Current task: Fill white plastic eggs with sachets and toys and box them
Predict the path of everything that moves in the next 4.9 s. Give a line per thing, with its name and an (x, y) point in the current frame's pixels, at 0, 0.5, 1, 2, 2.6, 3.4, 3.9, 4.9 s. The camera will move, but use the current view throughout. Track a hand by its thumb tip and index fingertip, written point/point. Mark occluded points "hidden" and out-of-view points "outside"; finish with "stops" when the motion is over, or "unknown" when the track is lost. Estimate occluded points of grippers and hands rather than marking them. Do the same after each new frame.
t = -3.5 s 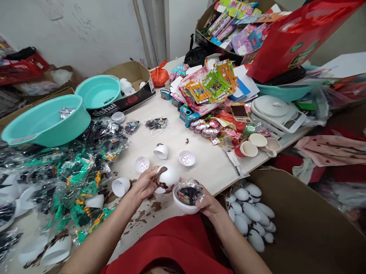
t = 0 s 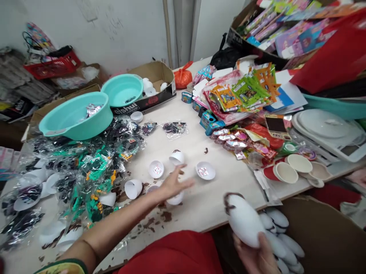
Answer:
dark toy in clear bag: (174, 128) (178, 124) (204, 170) (213, 195) (212, 163) (226, 173) (228, 190) (214, 181)
white egg bottom half: (205, 170) (205, 170) (205, 170) (205, 170) (205, 170) (213, 178) (210, 182) (205, 189)
white egg top half with brown markings: (177, 158) (177, 158) (177, 158) (177, 158) (177, 158) (177, 158) (177, 158) (188, 153)
left hand: (190, 177)/(184, 165) (177, 131)/(173, 123) (196, 176)/(201, 165) (206, 185)/(208, 184) (213, 166)/(214, 163) (226, 173)/(221, 162) (235, 199)/(237, 189) (195, 156)/(188, 146)

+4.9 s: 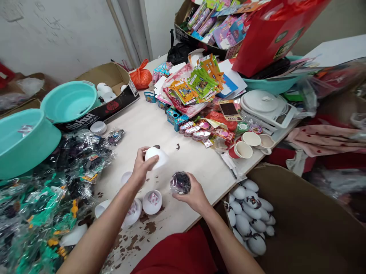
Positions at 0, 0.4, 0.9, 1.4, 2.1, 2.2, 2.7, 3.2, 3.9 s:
dark toy in clear bag: (181, 183) (181, 187) (180, 194) hidden hidden hidden hidden hidden hidden
white egg bottom half: (180, 190) (182, 192) (185, 194) (191, 206) (190, 200) (192, 204) (186, 208) (187, 208) (186, 202)
white egg top half with brown markings: (156, 158) (173, 186) (168, 191) (172, 204) (172, 200) (173, 204) (169, 206) (167, 209) (166, 206)
left hand: (161, 160)/(154, 150) (175, 191)/(173, 171) (170, 192)/(169, 177) (172, 225)/(176, 192) (174, 211)/(173, 188) (173, 223)/(175, 196) (170, 224)/(172, 195) (171, 208)/(168, 187) (171, 198)/(169, 188)
right hand: (174, 194)/(179, 174) (170, 200)/(175, 180) (176, 211)/(174, 178) (186, 214)/(177, 184) (180, 207)/(180, 183) (184, 210)/(180, 185) (183, 203)/(178, 186) (176, 206)/(178, 194) (172, 211)/(178, 195)

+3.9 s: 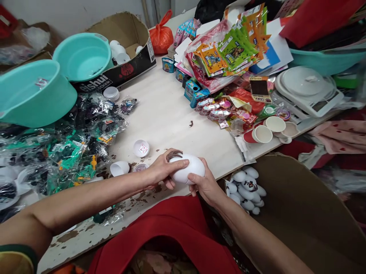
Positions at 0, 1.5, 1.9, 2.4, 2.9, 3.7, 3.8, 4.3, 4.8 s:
dark toy in clear bag: hidden (111, 118) (170, 162) (173, 185) (144, 167) (170, 190) (166, 180) (174, 185) (174, 185)
white egg bottom half: (161, 170) (161, 170) (161, 170) (161, 170) (161, 170) (167, 188) (168, 192) (173, 193) (173, 194)
left hand: (189, 160)/(182, 155) (106, 131)/(109, 124) (164, 174)/(159, 158) (174, 182)/(176, 180) (147, 163)/(149, 162) (179, 201)/(180, 178) (162, 184)/(158, 166) (139, 174)/(141, 174) (128, 167)/(129, 170)
right hand: (186, 172)/(190, 163) (221, 186)/(247, 178) (167, 157)/(175, 157) (176, 165)/(172, 172) (163, 179)/(177, 161) (160, 192)/(161, 176) (162, 194)/(163, 174) (168, 192)/(172, 176) (169, 192)/(173, 176)

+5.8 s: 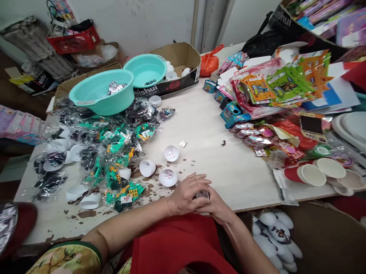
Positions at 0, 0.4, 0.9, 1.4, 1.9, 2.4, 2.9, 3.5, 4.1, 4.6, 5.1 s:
dark toy in clear bag: (201, 195) (196, 187) (197, 192) (208, 201) hidden hidden hidden hidden hidden hidden hidden
white egg bottom half: (197, 198) (195, 195) (197, 205) (210, 216) (203, 211) (213, 205) (215, 201) (209, 197) (208, 200) (277, 255) (279, 250)
white egg top half with brown markings: (148, 167) (148, 167) (173, 179) (184, 196) (195, 200) (201, 203) (199, 196) (195, 193) (193, 195) (270, 238) (280, 237)
green and yellow toy in clear bag: (145, 133) (145, 133) (145, 133) (145, 133) (145, 133) (145, 133) (145, 133) (145, 133) (145, 133) (149, 127) (179, 149)
left hand: (212, 202)/(213, 194) (154, 175)/(151, 173) (165, 174)/(167, 165) (180, 205)/(191, 185) (196, 208)/(202, 188) (198, 213)/(204, 191) (202, 199)/(200, 183) (199, 185)/(196, 180) (206, 183)/(202, 183) (148, 131)/(147, 128) (175, 153)/(174, 148)
right hand: (193, 209)/(190, 183) (193, 194)/(196, 179) (202, 200)/(190, 185) (214, 210)/(197, 191) (193, 202)/(191, 189) (207, 211)/(202, 185) (201, 216)/(206, 182) (199, 210)/(203, 177) (202, 217)/(200, 182) (280, 245)/(280, 245) (301, 243)/(309, 249)

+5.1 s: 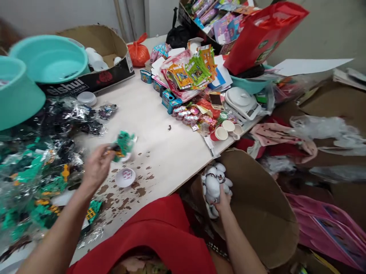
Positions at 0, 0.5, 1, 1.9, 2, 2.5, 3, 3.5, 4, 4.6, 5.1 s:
green and yellow toy in clear bag: (123, 145) (153, 166) (141, 170) (126, 187) (109, 183) (124, 183) (101, 207) (113, 202) (127, 189) (144, 191) (148, 194)
white egg bottom half: (125, 177) (125, 177) (125, 177) (125, 177) (125, 177) (122, 188) (117, 202) (116, 211) (132, 197) (143, 196) (156, 194)
white egg top half with brown markings: (11, 262) (11, 262) (11, 262) (11, 262) (11, 262) (11, 262) (11, 262) (4, 269) (59, 247) (128, 197) (132, 196)
left hand: (116, 152)/(115, 147) (162, 174)/(151, 156) (145, 163)/(139, 156) (123, 181)/(122, 182) (115, 177)/(114, 179) (129, 180)/(126, 181) (97, 216)/(88, 196) (27, 252)/outside (36, 257)/(33, 245) (130, 198)/(126, 181) (133, 205)/(131, 181)
right hand: (220, 179)/(226, 180) (164, 154)/(163, 159) (149, 164)/(149, 165) (132, 199)/(135, 172) (131, 194)/(138, 164) (122, 196)/(120, 176) (110, 219)/(112, 198) (110, 222)/(117, 197) (125, 204)/(127, 184) (138, 208)/(136, 186) (148, 219)/(144, 180)

